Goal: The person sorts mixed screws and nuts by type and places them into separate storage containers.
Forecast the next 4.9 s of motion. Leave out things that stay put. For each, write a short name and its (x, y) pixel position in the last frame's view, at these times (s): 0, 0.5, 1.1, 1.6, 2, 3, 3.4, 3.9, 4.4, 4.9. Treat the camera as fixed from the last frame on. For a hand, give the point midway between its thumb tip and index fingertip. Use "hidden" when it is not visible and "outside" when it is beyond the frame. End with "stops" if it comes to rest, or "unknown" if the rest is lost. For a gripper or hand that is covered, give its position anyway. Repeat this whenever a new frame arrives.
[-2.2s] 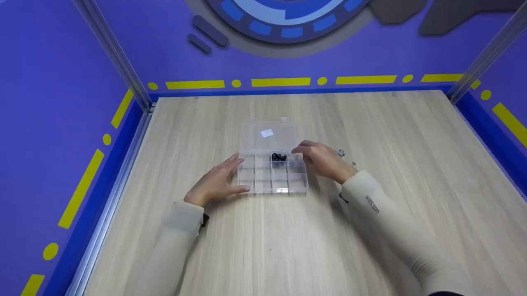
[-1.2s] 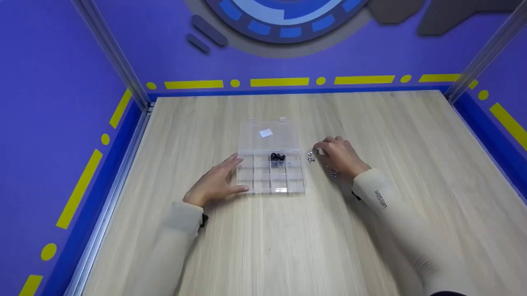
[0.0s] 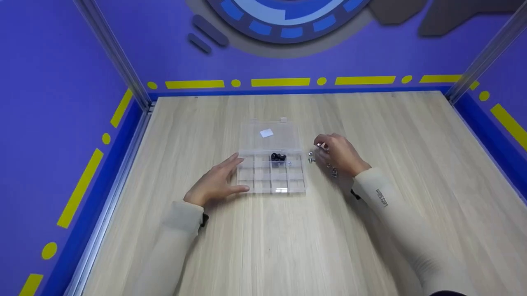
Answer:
small silver screw: (319, 146) (314, 146) (302, 145) (295, 148) (292, 154) (290, 159) stops
right hand: (319, 151) (315, 149) (303, 148) (297, 151) (294, 157) (293, 164) (292, 165) (298, 153) (323, 148) (330, 155)

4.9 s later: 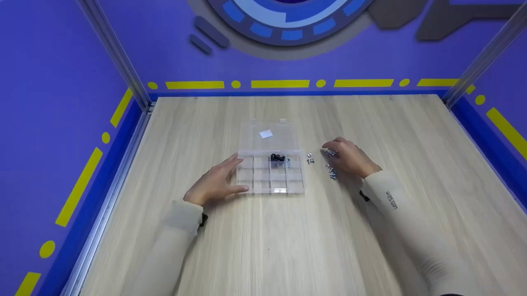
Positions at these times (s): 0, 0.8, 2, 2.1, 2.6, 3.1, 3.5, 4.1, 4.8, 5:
small silver screw: (331, 153) (331, 153) (332, 146) (330, 145) (323, 144) (311, 149) (303, 148) (295, 154) (292, 155) (292, 157)
right hand: (328, 156) (331, 156) (334, 151) (333, 151) (326, 149) (315, 153) (307, 152) (299, 157) stops

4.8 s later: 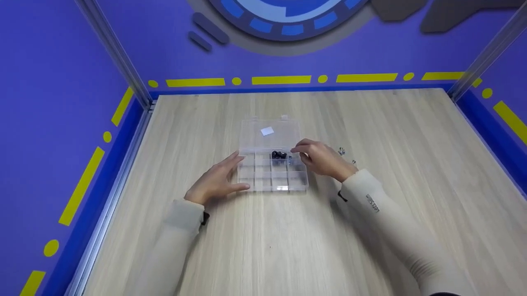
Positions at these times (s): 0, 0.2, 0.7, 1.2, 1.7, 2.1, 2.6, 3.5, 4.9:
right hand: (300, 156) (302, 158) (299, 164) (298, 165) (298, 166) (309, 143) (329, 151) (332, 153) (333, 155)

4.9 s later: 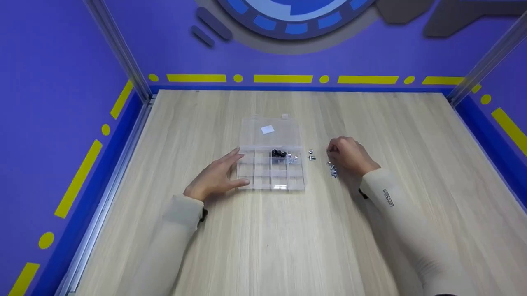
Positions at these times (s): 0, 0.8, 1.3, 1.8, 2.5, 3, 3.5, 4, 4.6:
small silver screw: (329, 150) (331, 144) (327, 137) (316, 136) (301, 143) (295, 149) (292, 151) (291, 154) (291, 156)
right hand: (332, 156) (333, 148) (329, 142) (317, 141) (304, 147) (299, 150) (298, 152) (295, 155) (297, 161)

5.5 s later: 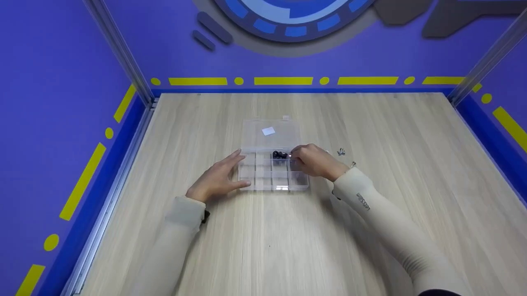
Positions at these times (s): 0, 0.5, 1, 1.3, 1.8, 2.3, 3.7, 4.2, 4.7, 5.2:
short silver bolt: (334, 169) (334, 169) (334, 169) (334, 169) (334, 169) (334, 167) (324, 155) (305, 154) (294, 159) (291, 166)
right hand: (298, 163) (300, 154) (317, 151) (324, 157) (334, 168) (335, 169) (328, 161) (309, 158) (298, 163) (296, 170)

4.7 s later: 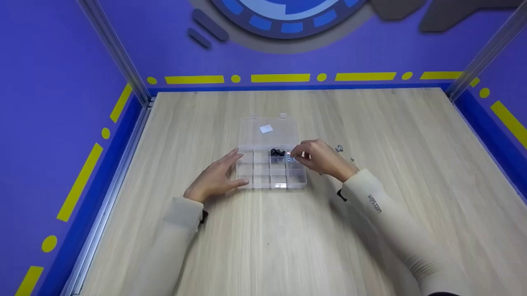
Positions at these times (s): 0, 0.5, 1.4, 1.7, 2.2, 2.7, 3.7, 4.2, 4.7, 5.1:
short silver bolt: (292, 156) (289, 164) (277, 180) stops
short silver bolt: (329, 172) (329, 172) (329, 172) (329, 172) (329, 172) (329, 172) (321, 172) (321, 168) (310, 162) (299, 165)
right hand: (296, 161) (294, 167) (283, 185) (283, 186) (296, 165) (327, 169) (324, 177) (323, 172) (314, 165) (302, 166)

